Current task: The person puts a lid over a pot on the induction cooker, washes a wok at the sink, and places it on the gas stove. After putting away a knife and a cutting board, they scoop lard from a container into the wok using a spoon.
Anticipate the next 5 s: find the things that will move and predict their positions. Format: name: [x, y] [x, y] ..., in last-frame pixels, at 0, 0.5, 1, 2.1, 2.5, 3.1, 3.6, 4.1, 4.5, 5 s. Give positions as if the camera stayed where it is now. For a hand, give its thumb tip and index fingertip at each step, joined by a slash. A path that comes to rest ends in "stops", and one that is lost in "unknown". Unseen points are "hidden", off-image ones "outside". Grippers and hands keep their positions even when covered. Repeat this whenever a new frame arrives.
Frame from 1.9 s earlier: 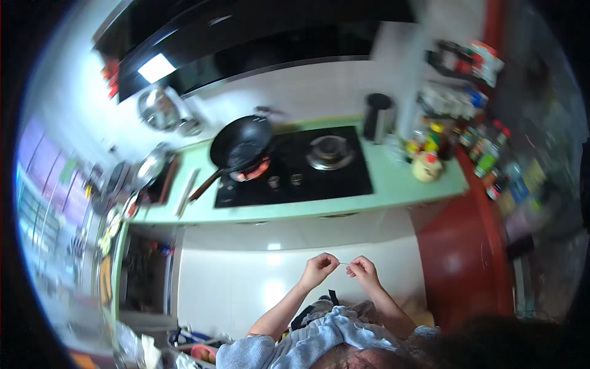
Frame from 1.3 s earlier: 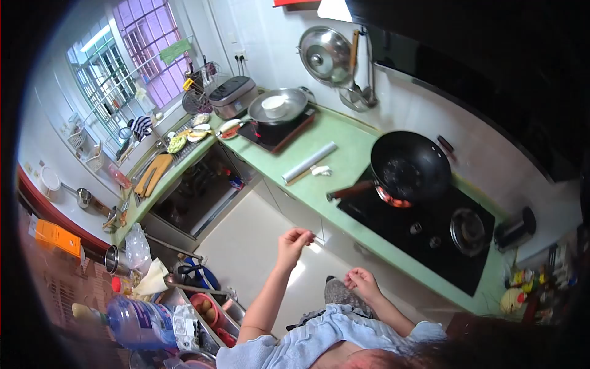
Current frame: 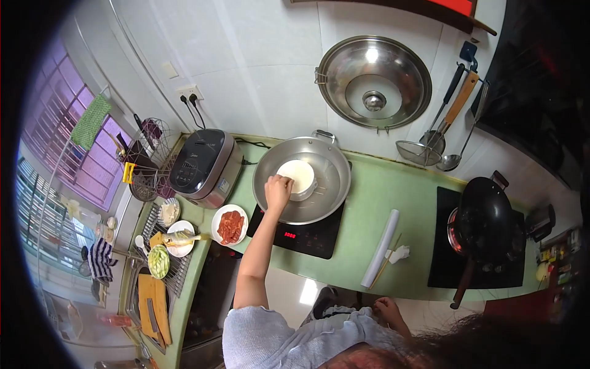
toothpick: [294, 182] [285, 161] [294, 161] [291, 170] [294, 167] [297, 173] [289, 162] [302, 177] [337, 247] hidden
left hand: [292, 182]/[289, 182] [284, 159]/[281, 160] [292, 157]/[289, 158] [288, 169]/[285, 170] [291, 167]/[288, 168] [296, 173]/[293, 174] [286, 158]/[284, 159] [301, 178]/[297, 179] [328, 248]/[328, 248] [342, 273]/[341, 270]
right hand: [377, 304]/[375, 304] [374, 299]/[373, 298] [376, 297]/[376, 296] [381, 300]/[380, 299] [386, 302]/[385, 302] [384, 304]/[383, 303] [384, 306]/[384, 305] [379, 307]/[379, 306] [373, 298]/[372, 297] [364, 301]/[364, 299]

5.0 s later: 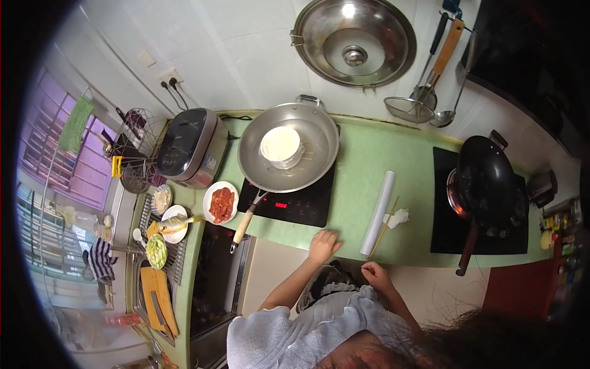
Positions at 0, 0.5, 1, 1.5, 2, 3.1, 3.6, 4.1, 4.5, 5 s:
steel pot lid: [354, 42] [354, 42] [354, 42] [354, 42] [354, 42] [354, 42] [354, 42] [355, 40] [356, 37] [331, 38]
left hand: [338, 241]/[336, 238] [259, 222]/[256, 204] [286, 227]/[290, 207] [289, 232]/[290, 208] [291, 232]/[290, 208] [290, 230]/[289, 209] [308, 192]/[307, 179] [367, 54]/[343, 57] [362, 46]/[340, 52] [304, 37]/[304, 45]
right hand: [364, 271]/[364, 268] [364, 266]/[364, 263] [366, 265]/[366, 262] [365, 268]/[366, 265] [363, 269]/[364, 267] [366, 270]/[366, 267] [369, 270]/[370, 267] [385, 279]/[386, 277] [391, 282]/[392, 279] [385, 278]/[386, 275]

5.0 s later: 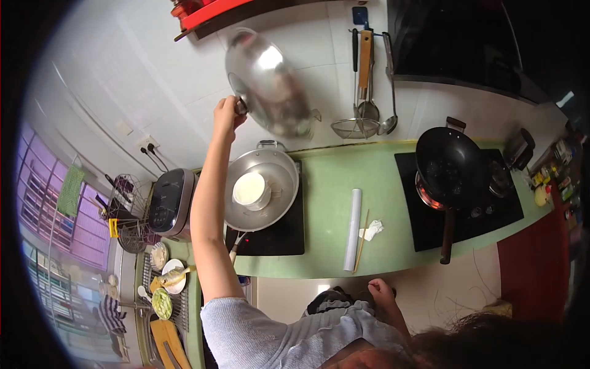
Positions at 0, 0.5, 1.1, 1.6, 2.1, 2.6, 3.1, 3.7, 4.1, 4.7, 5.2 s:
steel pot lid: [265, 88] [253, 176] [257, 188] [257, 188] [253, 184] stops
left hand: [236, 97]/[238, 103] [236, 160]/[228, 155] [250, 174]/[243, 170] [253, 175]/[244, 169] [413, 247]/[413, 241] [424, 249]/[430, 252] [297, 360]/[300, 355] outside outside outside outside
right hand: [370, 286]/[371, 284] [364, 283]/[365, 280] [367, 287]/[369, 284] [368, 285]/[370, 281] [399, 293]/[399, 290] [428, 294]/[426, 292] [345, 339]/[345, 335] [265, 365]/[265, 363] [212, 349]/[213, 346] [177, 350]/[177, 348] [171, 340]/[171, 339]

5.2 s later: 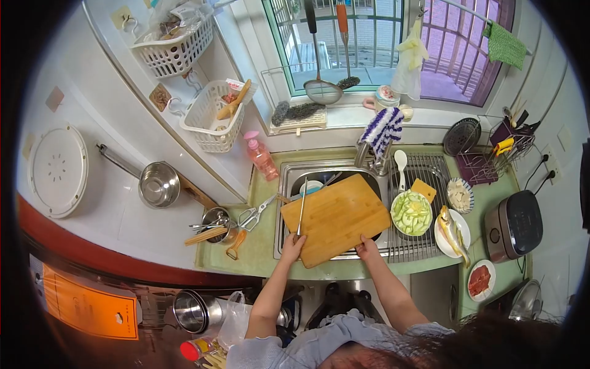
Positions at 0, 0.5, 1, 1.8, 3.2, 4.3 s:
cleaver with wooden handle: [302, 208] [301, 192] [303, 191] [338, 209] hidden [333, 207]
left hand: [303, 236]/[299, 239] [299, 219]/[294, 222] [299, 216]/[294, 219] [333, 228]/[332, 233] unknown
right hand: [362, 233]/[361, 229] [352, 235]/[354, 230] [346, 236]/[343, 234] [380, 277]/[378, 274] unknown

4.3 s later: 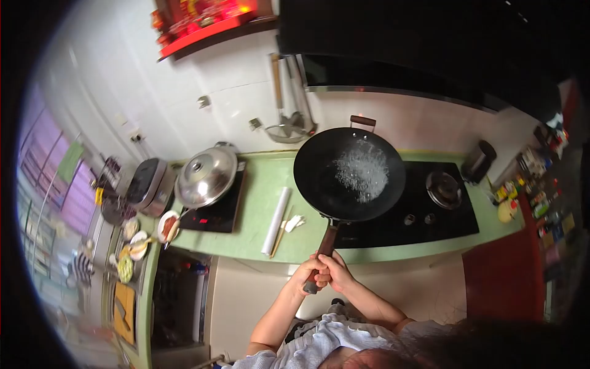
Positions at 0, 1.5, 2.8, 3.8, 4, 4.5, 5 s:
black wok: [349, 174] [85, 308] [76, 303] [77, 294] [76, 291] [81, 294] [83, 296]
left hand: [323, 263]/[321, 264] [123, 333]/[124, 332] [103, 324]/[103, 325] [99, 315]/[100, 311] [97, 313]/[97, 307] [106, 316]/[106, 311] [109, 319]/[111, 319]
right hand: [322, 255]/[317, 255] [116, 336]/[122, 338] [101, 327]/[103, 331] [106, 274]/[107, 275] [107, 273]/[109, 277] [108, 309]/[109, 315] [108, 318]/[112, 321]

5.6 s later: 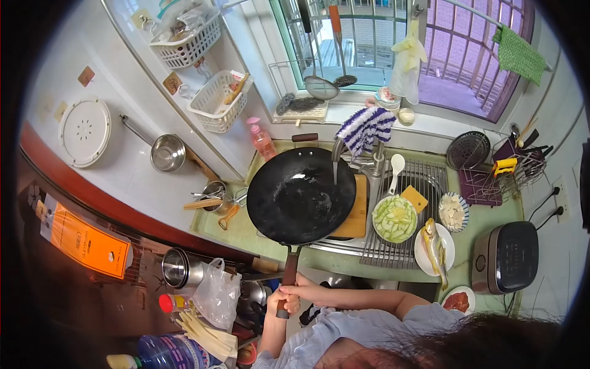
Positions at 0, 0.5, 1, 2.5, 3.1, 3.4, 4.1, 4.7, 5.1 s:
black wok: [301, 196] [306, 196] [268, 201] [269, 188] [260, 200] [266, 241] outside hidden hidden
left hand: [282, 294]/[287, 298] [282, 293]/[287, 297] [271, 295]/[273, 291] [271, 295]/[268, 286] [265, 307]/[264, 296] [253, 337]/[264, 326] outside unknown
right hand: [282, 288]/[282, 281] [283, 285]/[284, 281] [259, 289]/[257, 286] [354, 186]/[353, 183] [362, 207]/[364, 203] [284, 322]/[274, 319] outside unknown

